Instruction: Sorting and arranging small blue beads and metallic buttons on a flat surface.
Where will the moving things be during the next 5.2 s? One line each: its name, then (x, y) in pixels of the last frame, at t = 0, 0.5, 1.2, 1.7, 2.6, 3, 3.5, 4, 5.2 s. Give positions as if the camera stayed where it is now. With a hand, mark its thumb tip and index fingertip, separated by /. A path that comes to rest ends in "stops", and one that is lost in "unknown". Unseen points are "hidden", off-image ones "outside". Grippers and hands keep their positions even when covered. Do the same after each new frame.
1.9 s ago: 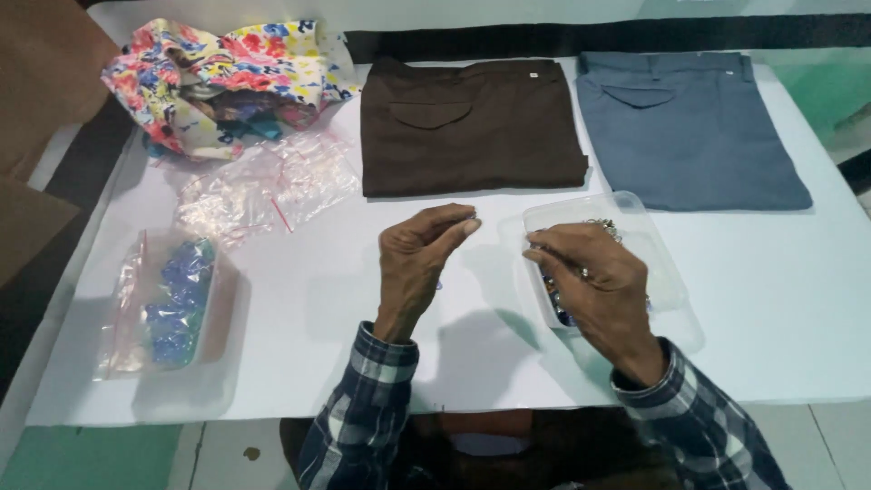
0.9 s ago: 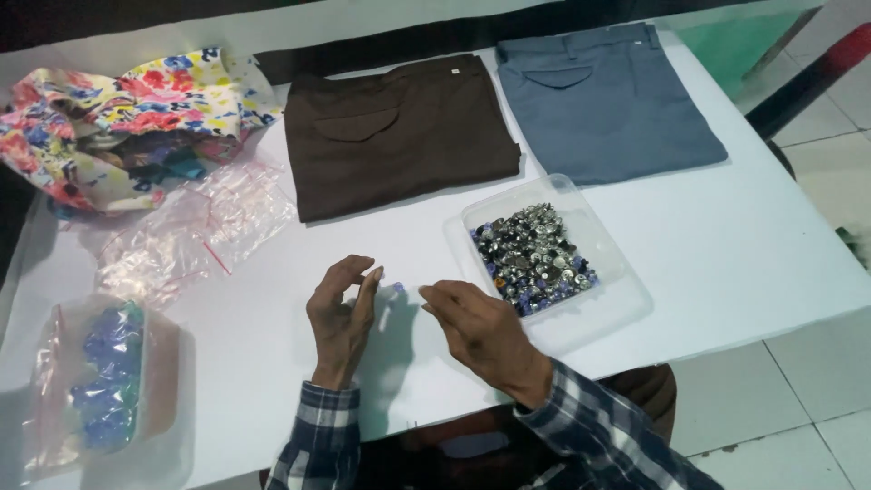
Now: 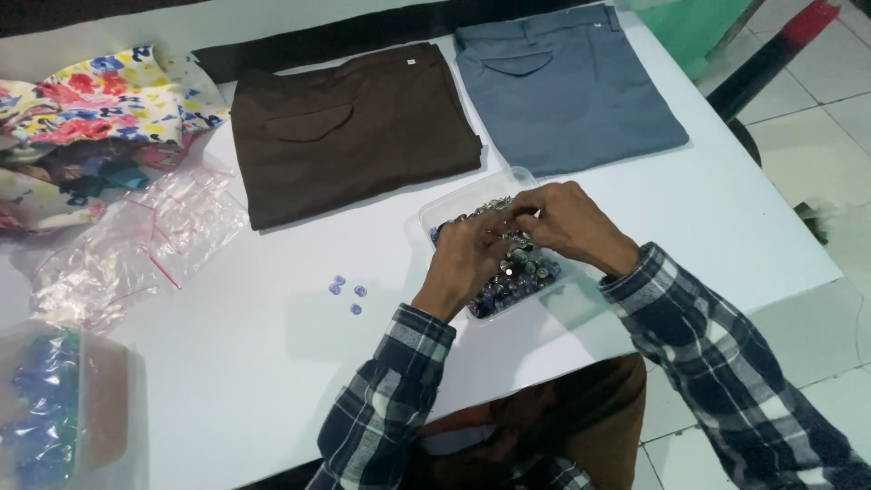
small blue bead: hidden hidden hidden hidden hidden hidden hidden (506, 218) (430, 258)
left hand: (510, 242)/(515, 220) (503, 239)/(513, 228) (495, 240)/(500, 227) (493, 234)/(497, 222) (492, 236)/(497, 222) (491, 234)/(497, 220) (485, 228)/(489, 212) (498, 228)/(500, 210) (426, 270)/(418, 258)
right hand: (520, 217)/(510, 218) (518, 232)/(499, 229) (541, 240)/(535, 239) (527, 248)/(531, 254) (521, 232)/(511, 231) (519, 231)/(509, 227) (516, 243)/(507, 241) (514, 216)/(501, 206) (434, 270)/(420, 237)

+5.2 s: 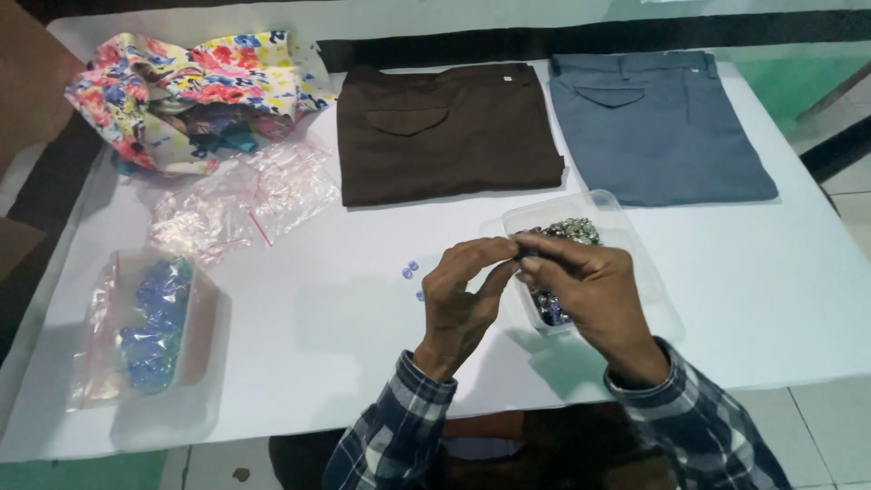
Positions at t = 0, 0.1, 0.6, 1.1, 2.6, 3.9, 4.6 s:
small blue bead: hidden hidden hidden hidden (447, 276) (407, 281) (407, 281)
small blue bead: (524, 255) (496, 269) (502, 281) hidden (460, 272) (430, 280) (430, 280)
left hand: (519, 264)/(519, 251) (492, 281)/(487, 266) (491, 294)/(484, 278) (569, 261)/(577, 258) (452, 283)/(447, 270) (556, 280)/(565, 275) (548, 282)/(564, 282)
right hand: (526, 266)/(519, 234) (495, 284)/(491, 253) (497, 295)/(498, 262) (576, 263)/(577, 238) (457, 281)/(459, 271) (599, 276)/(576, 275) (609, 262)/(604, 261)

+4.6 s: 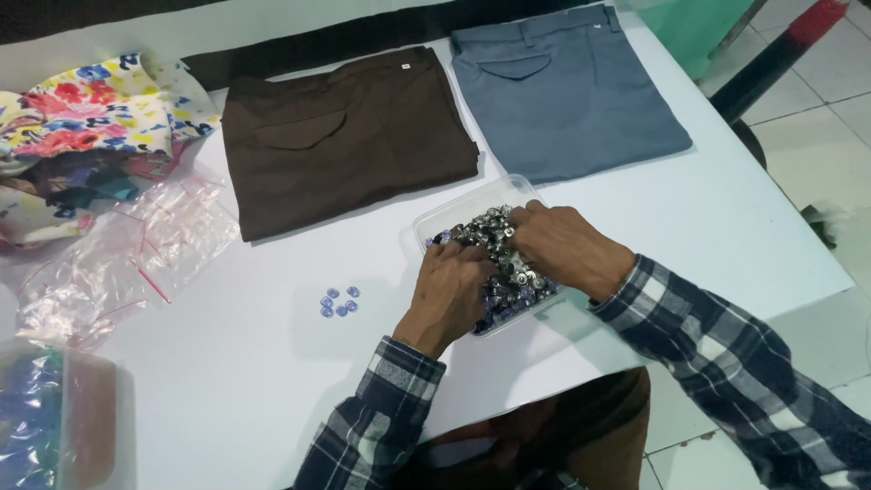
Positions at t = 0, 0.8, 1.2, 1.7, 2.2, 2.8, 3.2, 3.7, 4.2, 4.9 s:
small blue bead: hidden hidden hidden hidden hidden hidden (351, 331) (335, 328) stops
small blue bead: hidden hidden hidden hidden hidden hidden (399, 349) (354, 323) stops
left hand: (474, 285)/(492, 280) (472, 288)/(493, 279) (475, 286)/(495, 278) (489, 270)/(503, 267) (516, 264)/(516, 267) (521, 238)/(525, 223) (346, 348)/(337, 333) (327, 337)/(327, 330) (332, 335)/(321, 326) (326, 333)/(315, 325)
right hand: (532, 251)/(528, 250) (543, 278)/(533, 272) (541, 254)/(537, 254) (523, 244)/(525, 247) (549, 243)/(535, 236) (526, 244)/(518, 226) (393, 374)/(382, 344) (342, 337)/(349, 313) (342, 336)/(350, 306) (341, 332)/(357, 296)

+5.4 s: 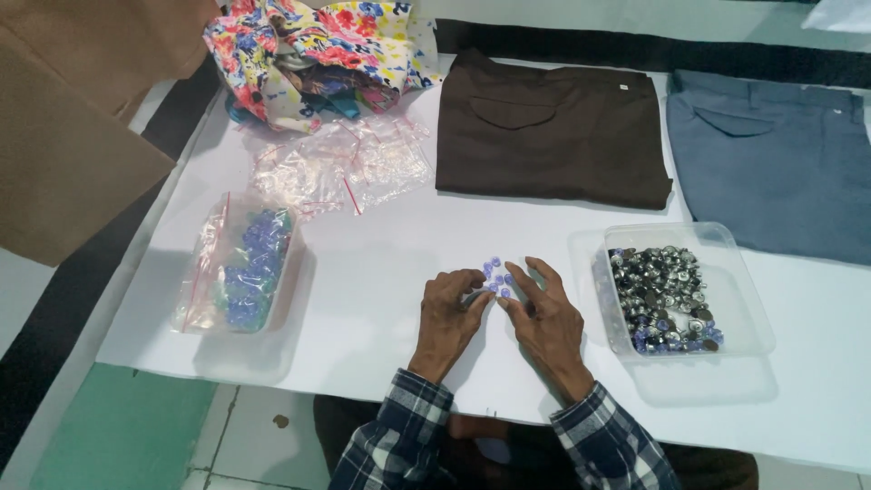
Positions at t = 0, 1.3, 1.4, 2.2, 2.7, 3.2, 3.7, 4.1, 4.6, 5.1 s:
left hand: (493, 295)/(486, 281) (553, 311)/(562, 297) (602, 319)/(613, 311) (666, 325)/(656, 314) (667, 327)/(668, 320) (660, 323)/(662, 320) (702, 288)/(712, 272) (708, 283)/(703, 267) (673, 284)/(682, 278) (696, 277)/(708, 270)
right hand: (502, 299)/(507, 264) (561, 328)/(569, 294) (598, 342)/(615, 304) (717, 309)/(709, 300) (735, 306)/(725, 304) (697, 304)/(700, 315) (727, 280)/(701, 272) (718, 288)/(707, 275) (700, 297)/(702, 307) (718, 284)/(707, 270)

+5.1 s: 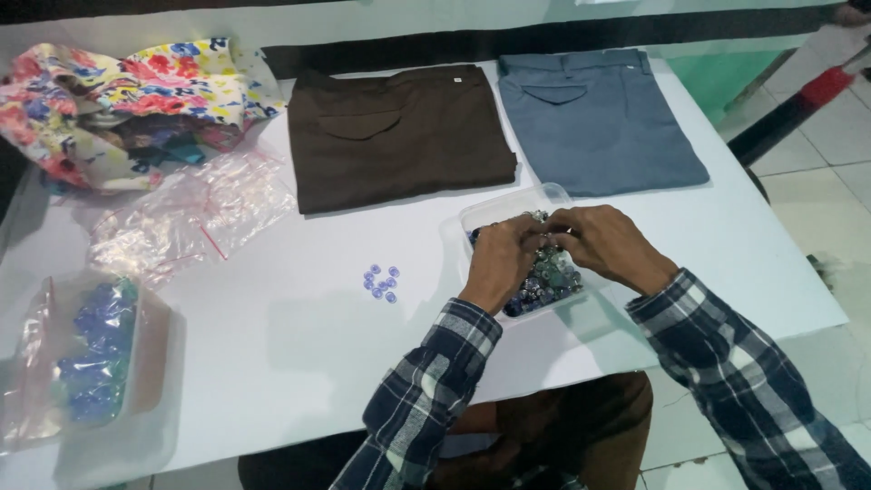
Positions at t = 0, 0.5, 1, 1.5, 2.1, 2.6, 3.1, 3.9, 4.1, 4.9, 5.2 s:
small clear zip bag: hidden hidden hidden hidden hidden hidden hidden (210, 198) (204, 202) (221, 225) (267, 266)
small blue bead: hidden (411, 298) (377, 295) hidden hidden hidden hidden hidden hidden hidden hidden
small blue bead: hidden (432, 307) (392, 293) hidden hidden hidden hidden hidden hidden hidden hidden
left hand: (540, 236)/(548, 228) (412, 303)/(404, 297) (376, 305)/(373, 292) (370, 302)/(359, 269) (371, 295)/(374, 269) (366, 299)/(366, 269) (248, 288)/(241, 272) (249, 284)/(218, 254) (246, 279)/(216, 253) (231, 269)/(221, 246) (247, 277)/(247, 257)
right hand: (556, 238)/(548, 228) (432, 319)/(429, 300) (396, 295)/(394, 280) (389, 298)/(397, 268) (382, 295)/(388, 268) (382, 297)/(388, 260) (343, 316)/(335, 295) (213, 208)/(210, 202) (205, 193)/(202, 191) (223, 205)/(231, 198) (278, 244)/(287, 239)

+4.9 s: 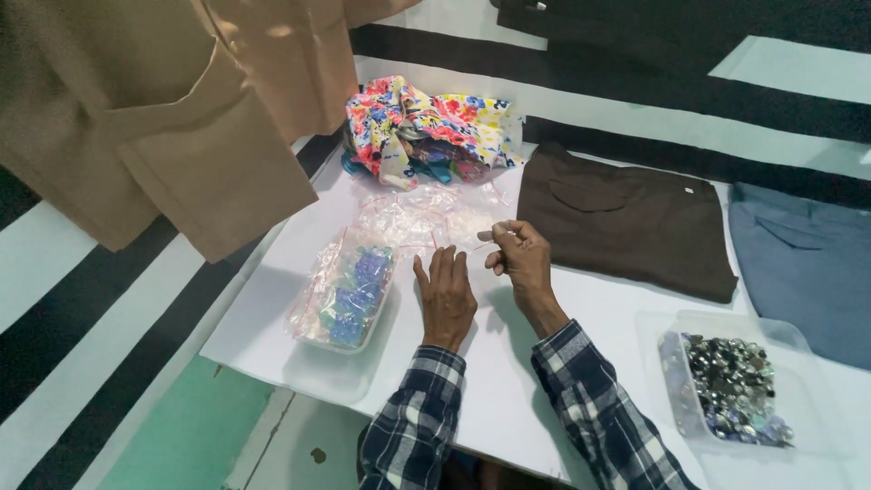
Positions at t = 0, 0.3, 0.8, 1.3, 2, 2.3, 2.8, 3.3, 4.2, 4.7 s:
small clear zip bag: (480, 241) (517, 288) (578, 333) (608, 356) (635, 381) (635, 388) (629, 392) (642, 421) (610, 406) (546, 381)
left hand: (462, 276)/(464, 255) (503, 290)/(501, 274) (564, 329)/(561, 325) (616, 386)/(598, 362) (622, 407)/(624, 389) (636, 403)/(634, 384) (612, 402)/(613, 400) (634, 442)/(642, 410) (608, 417)/(604, 400) (542, 379)/(551, 367)
right hand: (494, 227)/(494, 223) (539, 275)/(537, 273) (598, 351)/(589, 344) (622, 378)/(622, 371) (632, 415)/(629, 403) (636, 411)/(640, 390) (647, 440)/(629, 405) (659, 441)/(647, 427) (593, 449)/(642, 391) (594, 375)/(599, 358)

